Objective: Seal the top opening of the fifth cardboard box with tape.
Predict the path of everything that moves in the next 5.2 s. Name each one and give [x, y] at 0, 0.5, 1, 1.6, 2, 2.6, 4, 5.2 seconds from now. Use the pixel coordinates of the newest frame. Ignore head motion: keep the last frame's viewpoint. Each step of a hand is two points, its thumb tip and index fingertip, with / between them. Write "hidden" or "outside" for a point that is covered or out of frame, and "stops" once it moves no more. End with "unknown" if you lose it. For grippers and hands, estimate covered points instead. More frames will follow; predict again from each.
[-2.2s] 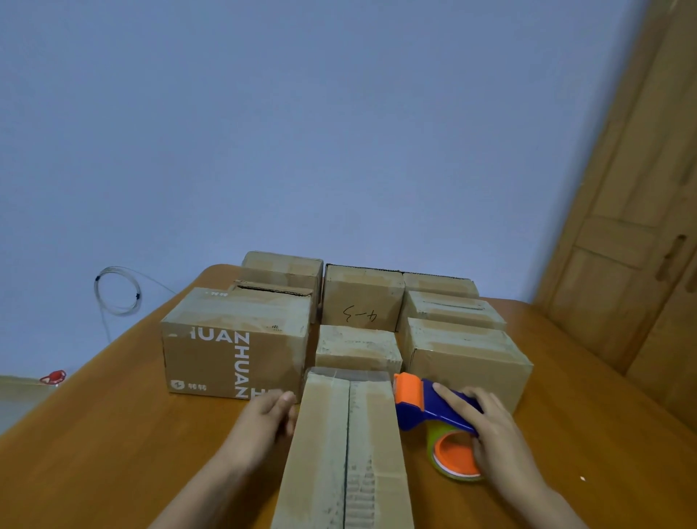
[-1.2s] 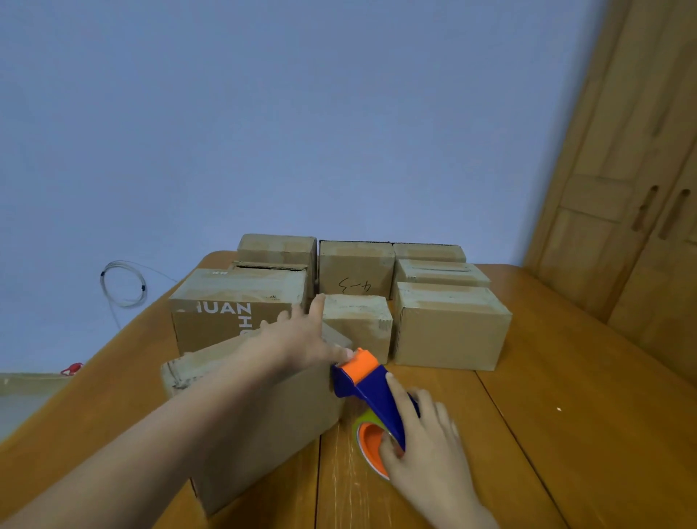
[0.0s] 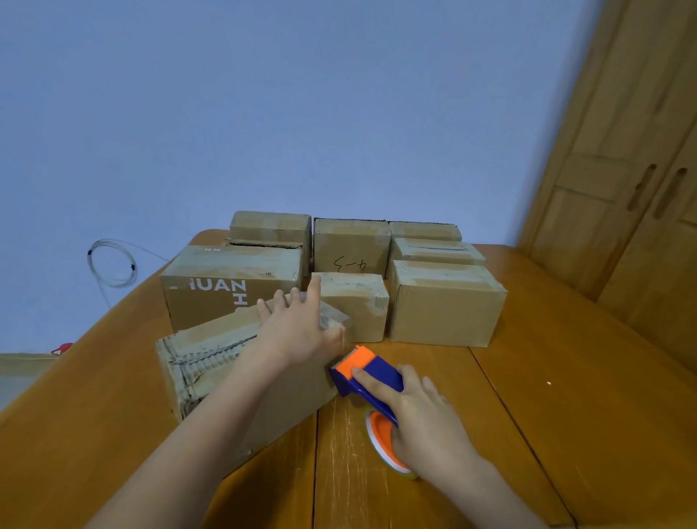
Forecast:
long cardboard box with shipping label: [248, 380] [249, 372] [248, 372] [248, 379] [240, 379] [230, 372] stops
blue and orange tape dispenser: [375, 401] [376, 390] [377, 363] [434, 392] stops
left hand: [345, 320]/[315, 267] [342, 334]/[321, 271] [341, 331]/[324, 273] [339, 349]/[324, 281] [331, 361]/[324, 293] [319, 374]/[313, 295] stops
right hand: [373, 411]/[354, 354] [368, 373]/[332, 344] [369, 370]/[353, 349] [437, 398]/[415, 355] [427, 361]/[417, 312] [344, 326]/[326, 307] [316, 312]/[312, 311] [327, 334]/[317, 315]

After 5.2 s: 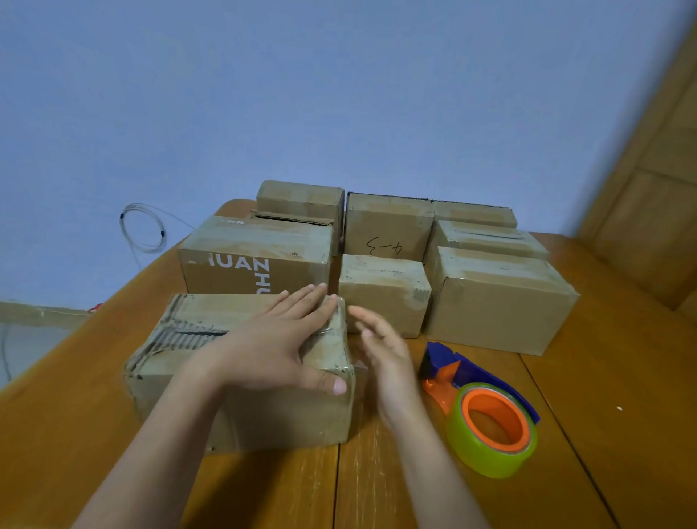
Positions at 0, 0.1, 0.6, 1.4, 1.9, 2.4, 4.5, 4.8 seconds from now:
long cardboard box with shipping label: [244, 373] [242, 375] [242, 373] [239, 373] [237, 374] [238, 375] [321, 395] [319, 392]
left hand: [350, 390]/[348, 284] [350, 391]/[347, 285] [348, 389]/[346, 284] [341, 391]/[343, 288] [337, 388]/[343, 287] [343, 389]/[344, 288] [343, 430]/[404, 356] [292, 426]/[344, 397]
right hand: [359, 331]/[348, 307] [380, 325]/[368, 302] [359, 358]/[348, 364] [358, 351]/[343, 368] [350, 346]/[342, 355] [352, 349]/[336, 330] [380, 318]/[352, 277] [346, 362]/[323, 320]

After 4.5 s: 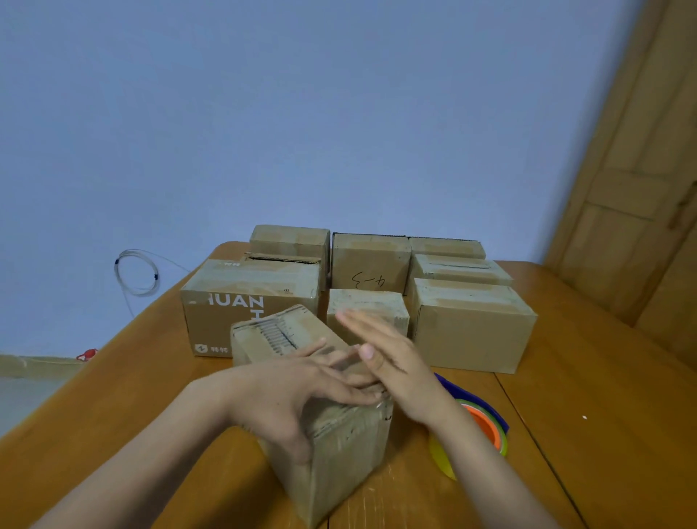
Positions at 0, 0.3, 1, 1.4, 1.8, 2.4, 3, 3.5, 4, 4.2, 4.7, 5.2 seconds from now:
long cardboard box with shipping label: [314, 412] [311, 410] [313, 406] [312, 404] [310, 408] [327, 412] [330, 392] stops
blue and orange tape dispenser: [466, 423] [466, 423] [454, 422] [450, 421] [451, 421] [413, 307] [392, 281] [393, 284] [393, 286] [390, 283] [387, 288] [390, 298]
left hand: [334, 443]/[384, 374] [290, 444]/[335, 415] [350, 377]/[353, 331] [345, 374]/[352, 332] [348, 377]/[352, 331] [363, 388]/[375, 342] [335, 244]/[363, 270] [340, 246]/[353, 274] [333, 270]/[346, 280] [335, 286]/[343, 281] [335, 295]/[341, 297] [330, 295]/[337, 295]
right hand: [360, 339]/[337, 307] [334, 378]/[313, 347] [457, 436]/[461, 367] [438, 464]/[441, 382] [436, 454]/[439, 375] [411, 365]/[424, 271] [389, 336]/[401, 241] [404, 339]/[400, 254] [404, 340]/[398, 257] [400, 339]/[396, 253] [398, 341]/[393, 257] [397, 351]/[397, 263]

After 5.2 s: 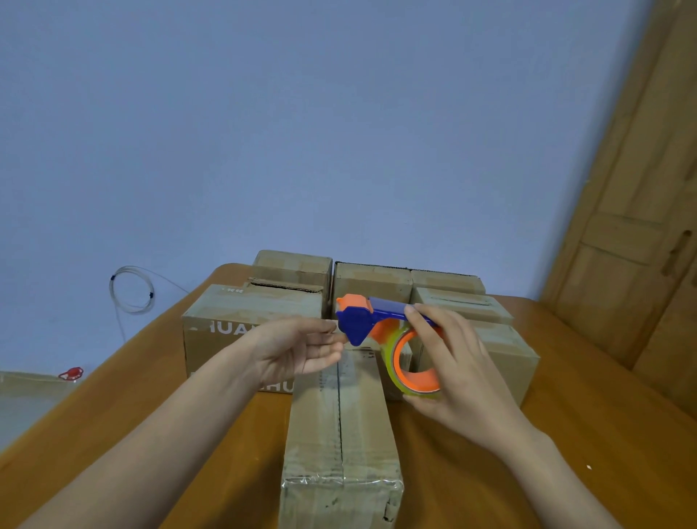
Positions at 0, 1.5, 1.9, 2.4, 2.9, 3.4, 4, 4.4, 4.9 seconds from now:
blue and orange tape dispenser: [397, 338] [392, 342] [371, 325] [363, 330] [379, 356] [402, 340] [408, 337] [409, 326] [404, 323]
left hand: [337, 331]/[343, 331] [337, 308]/[342, 320] [318, 310]/[316, 313] [311, 328]/[313, 335] [318, 358]/[317, 362] [334, 337]/[334, 343] [347, 341]/[346, 333] [352, 333]/[354, 322] [350, 348]/[355, 348]
right hand: [402, 393]/[407, 304] [423, 335]/[403, 299] [394, 323]/[384, 293] [387, 315]/[387, 307] [404, 338]/[403, 321] [455, 350]/[439, 303] [447, 332]/[421, 292] [445, 335]/[431, 302] [425, 325]/[424, 287]

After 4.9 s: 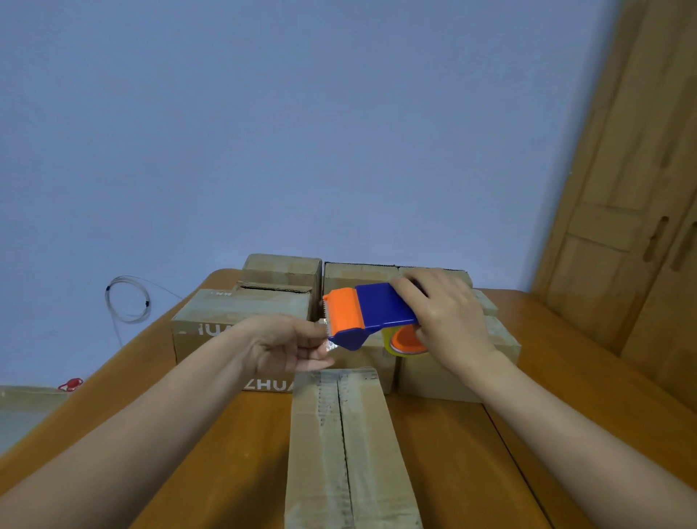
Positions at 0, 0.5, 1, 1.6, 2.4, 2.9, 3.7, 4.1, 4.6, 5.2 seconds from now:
long cardboard box with shipping label: [346, 454] [346, 454] [346, 454] [346, 454] [346, 454] [346, 454] [346, 454] [346, 454] [341, 479] [271, 468]
blue and orange tape dispenser: [381, 316] [383, 324] [415, 330] [457, 340] [451, 357] [439, 393] [418, 406] [416, 406] [414, 406] [400, 419]
left hand: [329, 343]/[335, 342] [322, 327]/[323, 331] [307, 335]/[303, 340] [262, 348]/[252, 355] [269, 354]/[266, 362] [276, 389]/[274, 396] [291, 388]/[298, 410] [295, 394]/[300, 409] [296, 363]/[269, 348] [313, 372]/[293, 308]
right hand: [403, 318]/[398, 281] [399, 328]/[387, 280] [431, 342]/[419, 290] [471, 351]/[460, 300] [465, 369]/[454, 320] [464, 406]/[442, 356] [442, 423]/[420, 369] [446, 428]/[422, 374] [445, 433]/[420, 376] [418, 455]/[414, 388]

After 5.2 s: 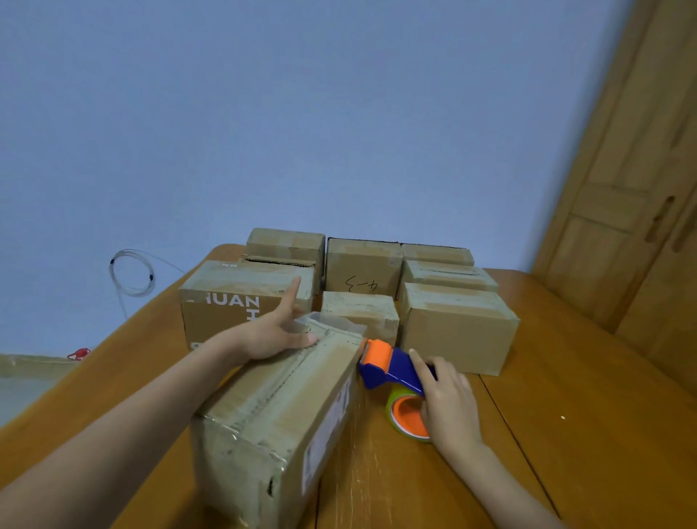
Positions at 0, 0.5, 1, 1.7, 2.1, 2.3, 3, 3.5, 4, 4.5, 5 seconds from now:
long cardboard box with shipping label: [283, 420] [287, 426] [271, 417] [254, 398] [253, 391] [251, 389] [250, 388] [250, 391] [253, 391] [246, 392] [230, 381]
blue and orange tape dispenser: [401, 386] [389, 386] [392, 389] [379, 405] [381, 403] [380, 399] [388, 369] [394, 367] [419, 410] [428, 412] [431, 409]
left hand: [319, 339]/[300, 278] [362, 341]/[337, 278] [368, 354]/[331, 289] [349, 352]/[314, 306] [346, 347]/[314, 302] [345, 345]/[314, 303] [342, 343]/[311, 304] [342, 343]/[310, 305] [343, 341]/[312, 302] [341, 367]/[327, 316] [320, 356]/[320, 316]
right hand: [417, 419]/[416, 357] [398, 425]/[403, 365] [403, 430]/[393, 369] [384, 499]/[383, 399] [393, 419]/[378, 360] [402, 399]/[378, 353] [388, 372]/[365, 340] [378, 362]/[356, 338] [432, 393]/[399, 369] [451, 410]/[434, 368] [357, 373]/[331, 330]

